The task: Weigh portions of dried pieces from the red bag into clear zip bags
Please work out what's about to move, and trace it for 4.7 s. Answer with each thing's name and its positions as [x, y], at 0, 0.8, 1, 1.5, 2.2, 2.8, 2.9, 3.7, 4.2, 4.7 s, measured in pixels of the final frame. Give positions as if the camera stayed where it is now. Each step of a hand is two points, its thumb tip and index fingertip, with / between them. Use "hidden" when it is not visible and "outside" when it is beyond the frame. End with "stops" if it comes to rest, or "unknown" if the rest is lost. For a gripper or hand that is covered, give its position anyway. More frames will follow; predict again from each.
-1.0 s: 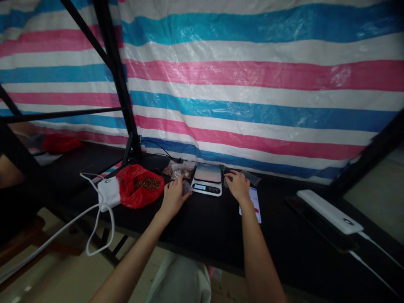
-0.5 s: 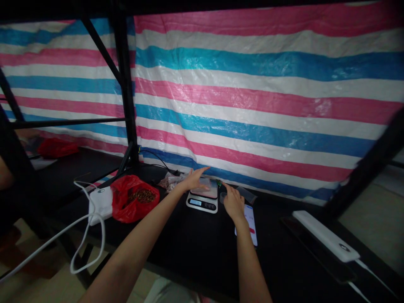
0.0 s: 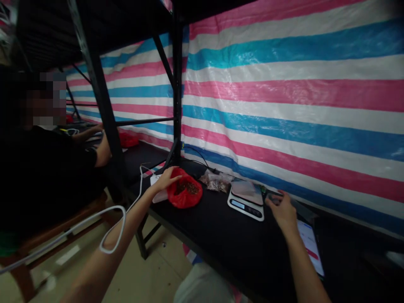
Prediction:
small clear plastic cup: [275, 199] [197, 189] [195, 190] [196, 190] [196, 188] [252, 182] [267, 184] [261, 182] [262, 181] [277, 192]
left hand: [181, 176]/[180, 168] [183, 179]/[182, 178] [186, 174]/[185, 175] [190, 168]/[189, 170] [185, 165]/[186, 167] [231, 180]/[231, 170] [252, 196]/[248, 179] [254, 189]/[253, 177] [255, 190]/[253, 178] [248, 194]/[248, 179]
right hand: [266, 198]/[276, 190] [201, 194]/[197, 185] [199, 194]/[194, 186] [195, 196]/[190, 186] [196, 194]/[194, 185] [251, 184]/[255, 176] [264, 186]/[272, 181] [261, 184]/[263, 177] [263, 183]/[265, 178] [276, 192]/[279, 186]

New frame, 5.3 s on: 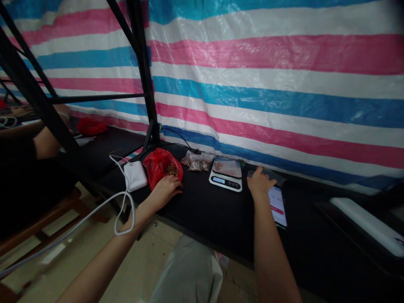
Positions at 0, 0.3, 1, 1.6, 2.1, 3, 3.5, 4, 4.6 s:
red plastic bag of dried pieces: [162, 167] [162, 167] [162, 167] [162, 167] [162, 167] [162, 167] [163, 175] [172, 181] [167, 184]
small clear plastic cup: [251, 175] [251, 175] [253, 174] hidden hidden [251, 165] [174, 178] [179, 184] [174, 183]
left hand: [182, 190]/[182, 189] [189, 181]/[190, 182] [218, 163]/[220, 162] [221, 169]/[220, 163] [219, 169]/[218, 167] [167, 185]/[171, 178] [173, 207]/[178, 195] [180, 173]/[182, 159] [170, 171]/[171, 172]
right hand: [249, 176]/[256, 170] [242, 164]/[245, 160] [220, 163]/[221, 163] [244, 160]/[243, 160] [239, 162]/[237, 163] [246, 167]/[254, 160] [180, 184]/[173, 173] [184, 192]/[183, 186] [181, 188]/[179, 182]

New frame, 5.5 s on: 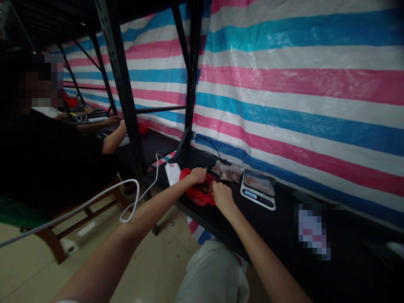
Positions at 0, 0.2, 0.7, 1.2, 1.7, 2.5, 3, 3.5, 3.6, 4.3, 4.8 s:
red plastic bag of dried pieces: [199, 189] [199, 190] [201, 187] [199, 183] [202, 183] [201, 180] stops
clear zip bag: [259, 183] [259, 183] [259, 183] [259, 183] [259, 183] [265, 182] [267, 181] [268, 180] [266, 181] [263, 181] [263, 181]
small clear plastic cup: [211, 187] [210, 187] [213, 186] [207, 184] [225, 175] [280, 177] [275, 177] [279, 176] [278, 176] [261, 177] [235, 184]
left hand: [206, 175]/[205, 174] [204, 175]/[202, 177] [209, 168]/[209, 170] [212, 166]/[212, 168] [214, 160]/[209, 159] [269, 192]/[267, 177] [270, 182]/[269, 172] [271, 184]/[270, 174] [271, 184]/[270, 174] [219, 183]/[221, 182] [213, 184]/[214, 182]
right hand: [214, 191]/[213, 186] [215, 189]/[213, 186] [212, 193]/[210, 184] [206, 189]/[207, 182] [225, 180]/[225, 172] [284, 179]/[289, 176] [280, 179]/[282, 173] [281, 178]/[285, 171] [283, 178]/[292, 171] [259, 179]/[264, 174] [233, 188]/[234, 179]

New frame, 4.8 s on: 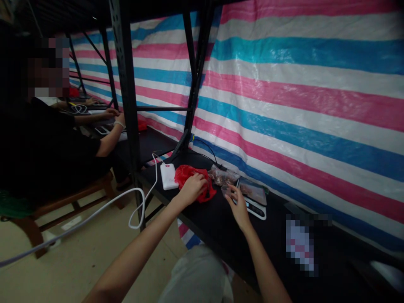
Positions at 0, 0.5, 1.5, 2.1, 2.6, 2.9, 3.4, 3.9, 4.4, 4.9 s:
clear zip bag: [253, 191] [253, 191] [265, 194] [266, 192] [262, 194] [262, 193] [262, 191] [253, 191] stops
small clear plastic cup: [228, 190] [242, 192] hidden hidden hidden hidden [274, 201] [277, 201] [211, 182] [202, 186]
left hand: [207, 188]/[207, 186] [208, 191]/[209, 190] [264, 190]/[263, 190] [270, 197]/[268, 181] [265, 204]/[266, 186] [267, 204]/[270, 185] [271, 197]/[271, 181] [235, 184]/[234, 175] [192, 189]/[182, 191] [189, 186]/[192, 185]
right hand: [226, 194]/[228, 185] [238, 192]/[242, 185] [267, 192]/[263, 192] [276, 193]/[271, 192] [272, 194]/[268, 193] [266, 192]/[262, 192] [278, 206]/[283, 197] [273, 201]/[278, 197] [213, 187]/[208, 178] [206, 191]/[200, 182]

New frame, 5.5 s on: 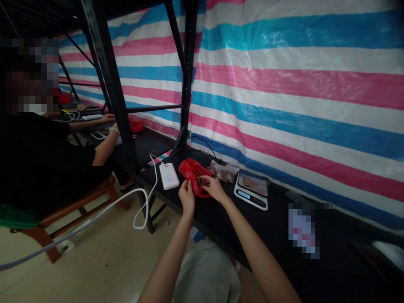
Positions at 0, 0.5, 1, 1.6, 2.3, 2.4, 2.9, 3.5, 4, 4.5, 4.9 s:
small clear plastic cup: [202, 181] [202, 181] [225, 177] [276, 182] [268, 179] [267, 179] [270, 178] [277, 180] [227, 187] [223, 192] [212, 188]
left hand: [189, 181]/[191, 179] [188, 182]/[192, 182] [189, 190]/[181, 185] [265, 194]/[264, 178] [266, 184]/[263, 177] [266, 184]/[264, 178] [266, 184]/[265, 178] [261, 183]/[258, 169] [198, 188]/[200, 186] [202, 190]/[204, 188] [201, 187]/[202, 183]
right hand: [202, 188]/[198, 178] [201, 188]/[198, 178] [223, 180]/[225, 171] [283, 183]/[284, 176] [278, 181]/[279, 174] [275, 180]/[277, 173] [275, 180]/[276, 172] [280, 181]/[284, 181] [229, 189]/[227, 183] [221, 193]/[220, 190] [209, 190]/[207, 189]

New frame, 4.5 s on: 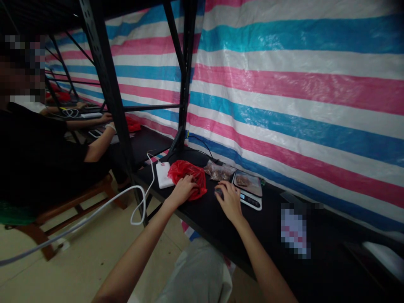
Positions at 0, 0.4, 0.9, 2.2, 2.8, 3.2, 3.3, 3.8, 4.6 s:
clear zip bag: [247, 182] [247, 182] [247, 182] [255, 184] [256, 182] [256, 182] [256, 182] [254, 183] [247, 184]
small clear plastic cup: [218, 192] [207, 187] [207, 186] [216, 186] [216, 186] [216, 186] [216, 186] [216, 186] [213, 188]
left hand: [197, 189]/[199, 188] [197, 186]/[197, 182] [196, 186]/[196, 182] [261, 177]/[261, 181] [263, 183]/[262, 174] [265, 184]/[265, 176] [265, 184]/[264, 176] [260, 185]/[258, 169] [178, 188]/[174, 185]
right hand: [216, 193]/[215, 189] [204, 189]/[203, 189] [204, 190]/[202, 188] [264, 179]/[263, 177] [271, 180]/[270, 179] [268, 178]/[264, 174] [268, 177]/[264, 174] [271, 178]/[265, 177] [213, 192]/[216, 183]

